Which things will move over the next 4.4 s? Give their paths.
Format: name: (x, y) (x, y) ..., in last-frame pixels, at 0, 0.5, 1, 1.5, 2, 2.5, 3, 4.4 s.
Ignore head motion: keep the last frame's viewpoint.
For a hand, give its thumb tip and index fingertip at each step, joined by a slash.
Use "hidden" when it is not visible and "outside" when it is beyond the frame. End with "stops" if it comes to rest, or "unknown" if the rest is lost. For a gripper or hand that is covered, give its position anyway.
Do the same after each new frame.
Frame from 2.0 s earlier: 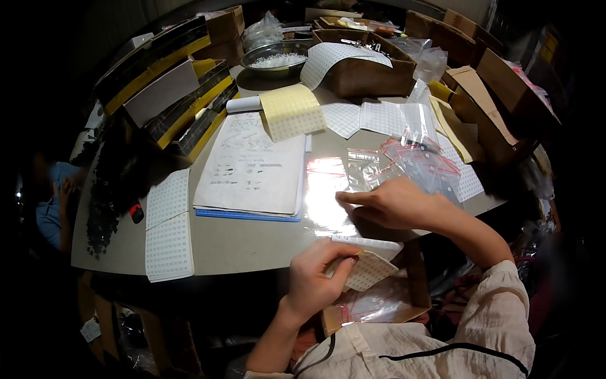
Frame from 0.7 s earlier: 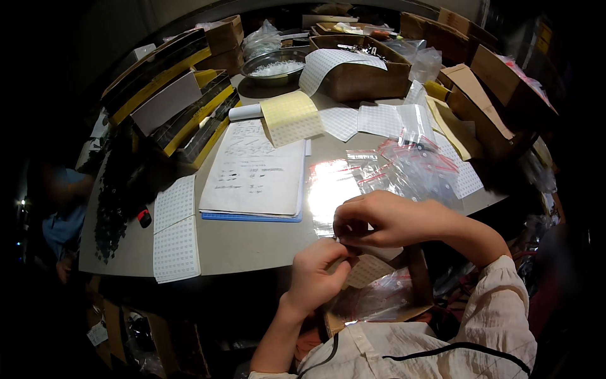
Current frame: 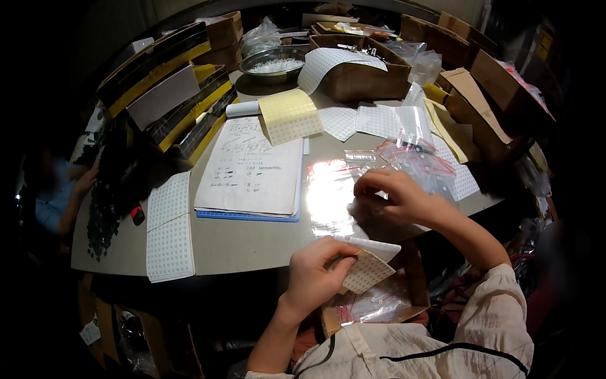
number sticker sheet with yellow backing: (366, 265) (367, 264) (368, 266) (365, 271) (367, 267) (366, 266) (379, 266) (318, 284)
clear zip bag with red seal: hidden hidden hidden hidden (365, 184) (368, 185) (373, 199) hidden
left hand: (350, 260)/(352, 251) (349, 259)/(351, 249) (351, 258)/(350, 250) (343, 258)/(346, 252) (350, 259)/(351, 250) (349, 259)/(351, 249) (364, 272)/(369, 265) (289, 285)/(284, 276)
right hand: (367, 198)/(364, 191) (366, 189)/(369, 181) (356, 234)/(355, 221) (352, 247)/(352, 234) (376, 215)/(358, 192) (373, 195)/(372, 191) (375, 208)/(390, 191) (361, 243)/(352, 223)

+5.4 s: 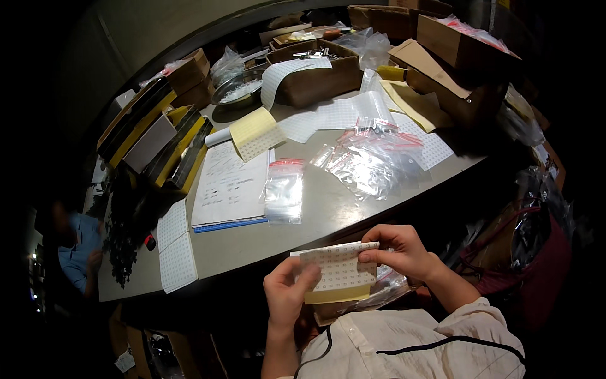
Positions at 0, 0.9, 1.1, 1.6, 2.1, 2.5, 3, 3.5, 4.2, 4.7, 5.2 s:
number sticker sheet with yellow backing: (338, 271) (374, 254) (371, 263) (361, 275) (353, 260) (350, 267) (341, 269) (296, 248) (283, 258) (289, 260) (300, 258)
clear zip bag with red seal: hidden hidden hidden hidden hidden hidden hidden hidden (340, 195) (344, 211) hidden
left hand: (315, 266)/(315, 263) (352, 239)/(351, 240) (348, 242)/(344, 243) (336, 253)/(335, 253) (334, 258)/(335, 251) (329, 252)/(327, 248) (319, 245)/(316, 246) (276, 254)/(273, 250) (257, 262)/(251, 259) (261, 263)/(257, 260) (273, 260)/(269, 257)
right hand: (361, 261)/(362, 250) (395, 240)/(396, 229) (390, 246)/(392, 235) (382, 250)/(381, 245) (378, 244)/(375, 231) (378, 245)/(369, 231) (369, 245)/(358, 234) (368, 211)/(359, 199) (357, 195)/(357, 191) (360, 214)/(369, 196) (353, 185)/(354, 175)

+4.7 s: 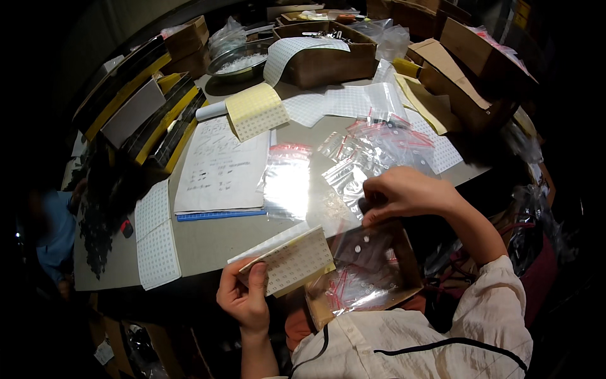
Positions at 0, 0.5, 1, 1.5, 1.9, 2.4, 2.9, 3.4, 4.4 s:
number sticker sheet with yellow backing: (292, 261) (304, 259) (324, 270) (332, 276) (320, 266) (313, 264) (311, 266) (323, 266) (343, 279)
clear zip bag with red seal: hidden hidden hidden hidden hidden (380, 192) (370, 217) hidden hidden
left hand: (259, 263)/(254, 259) (273, 260)/(268, 256) (295, 259)/(290, 257) (299, 252)/(296, 254) (284, 247)/(283, 252) (270, 251)/(270, 254) (266, 253)/(266, 256) (283, 255)/(281, 254) (322, 258)/(316, 260)
right hand: (368, 212)/(378, 193) (361, 179)/(363, 169) (362, 238)/(354, 225) (369, 249)/(361, 238) (395, 193)/(396, 187) (394, 211)/(390, 200) (388, 210)/(395, 192) (392, 196)/(389, 184) (361, 256)/(354, 242)

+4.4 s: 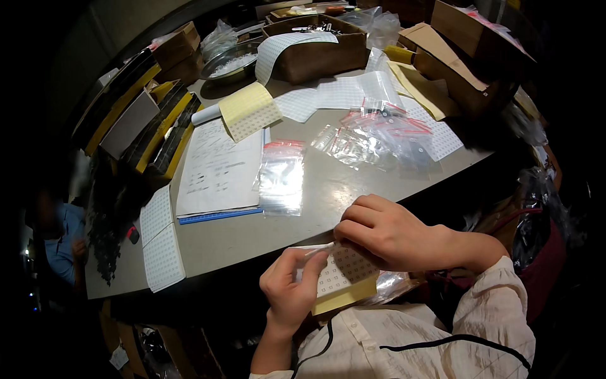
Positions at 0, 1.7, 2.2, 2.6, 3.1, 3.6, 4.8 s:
number sticker sheet with yellow backing: (341, 274) (304, 264) (312, 264) (324, 263) (332, 269) (343, 276) (313, 265)
clear zip bag with red seal: hidden (355, 163) (361, 177) (358, 168) hidden hidden hidden
left hand: (319, 253)/(314, 256) (268, 254)/(268, 256) (276, 255)/(275, 254) (288, 254)/(289, 249) (305, 254)/(303, 255) (320, 245)/(318, 248) (273, 250)/(278, 251)
right hand: (358, 251)/(349, 237) (384, 192)/(393, 175) (382, 202)/(384, 190) (377, 179)/(381, 168) (372, 237)/(363, 216) (349, 254)/(340, 242) (361, 179)/(365, 160)

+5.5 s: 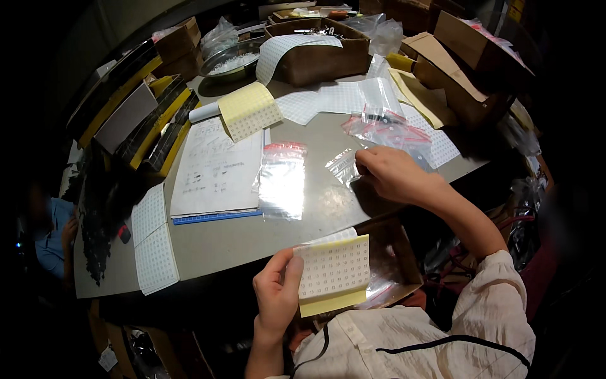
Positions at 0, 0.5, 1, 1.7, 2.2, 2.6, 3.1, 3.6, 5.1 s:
number sticker sheet with yellow backing: (331, 272) (338, 281) (351, 281) (326, 275) (316, 277) (312, 283) (315, 283) (317, 281) (327, 274)
clear zip bag with red seal: hidden hidden hidden (390, 180) (363, 180) (353, 212) hidden hidden hidden
clear zip bag with red seal: hidden hidden hidden hidden hidden hidden (387, 180) (370, 193) hidden
left hand: (299, 258)/(304, 252) (312, 260)/(310, 261) (326, 253)/(326, 250) (283, 254)/(288, 253) (275, 258)/(280, 257) (273, 264)/(277, 259) (276, 265)/(282, 259) (275, 263)/(281, 261) (289, 266)/(288, 258)
right hand: (364, 179)/(367, 168) (361, 238)/(363, 222) (349, 257)/(346, 243) (369, 231)/(367, 220) (379, 188)/(385, 179) (381, 209)/(393, 197) (388, 226)/(387, 203) (391, 190)/(384, 178) (358, 249)/(359, 236)

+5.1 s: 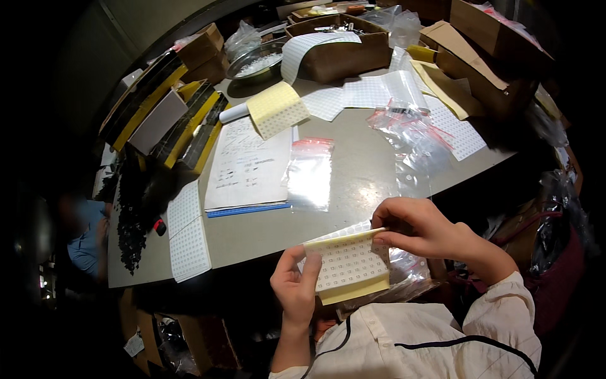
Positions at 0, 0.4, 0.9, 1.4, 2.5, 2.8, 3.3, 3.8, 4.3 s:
number sticker sheet with yellow backing: (349, 264) (365, 270) (367, 266) (370, 276) (370, 276) (361, 269) (346, 266) (343, 265) (352, 263)
clear zip bag with red seal: (413, 173) (413, 173) (413, 173) (413, 173) (413, 173) (413, 173) (404, 183) hidden hidden
left hand: (315, 255)/(314, 248) (345, 254)/(340, 251) (337, 249)/(332, 255) (344, 253)/(342, 258) (344, 250)/(337, 258) (334, 245)/(329, 256) (313, 247)/(313, 250) (306, 247)/(305, 251) (318, 248)/(316, 249)
right hand: (381, 240)/(382, 228) (386, 254)/(370, 230) (390, 252)/(391, 232) (397, 246)/(397, 241) (394, 246)/(386, 234) (404, 249)/(395, 243) (417, 189)/(426, 175) (408, 228)/(407, 203) (417, 164)/(421, 151)

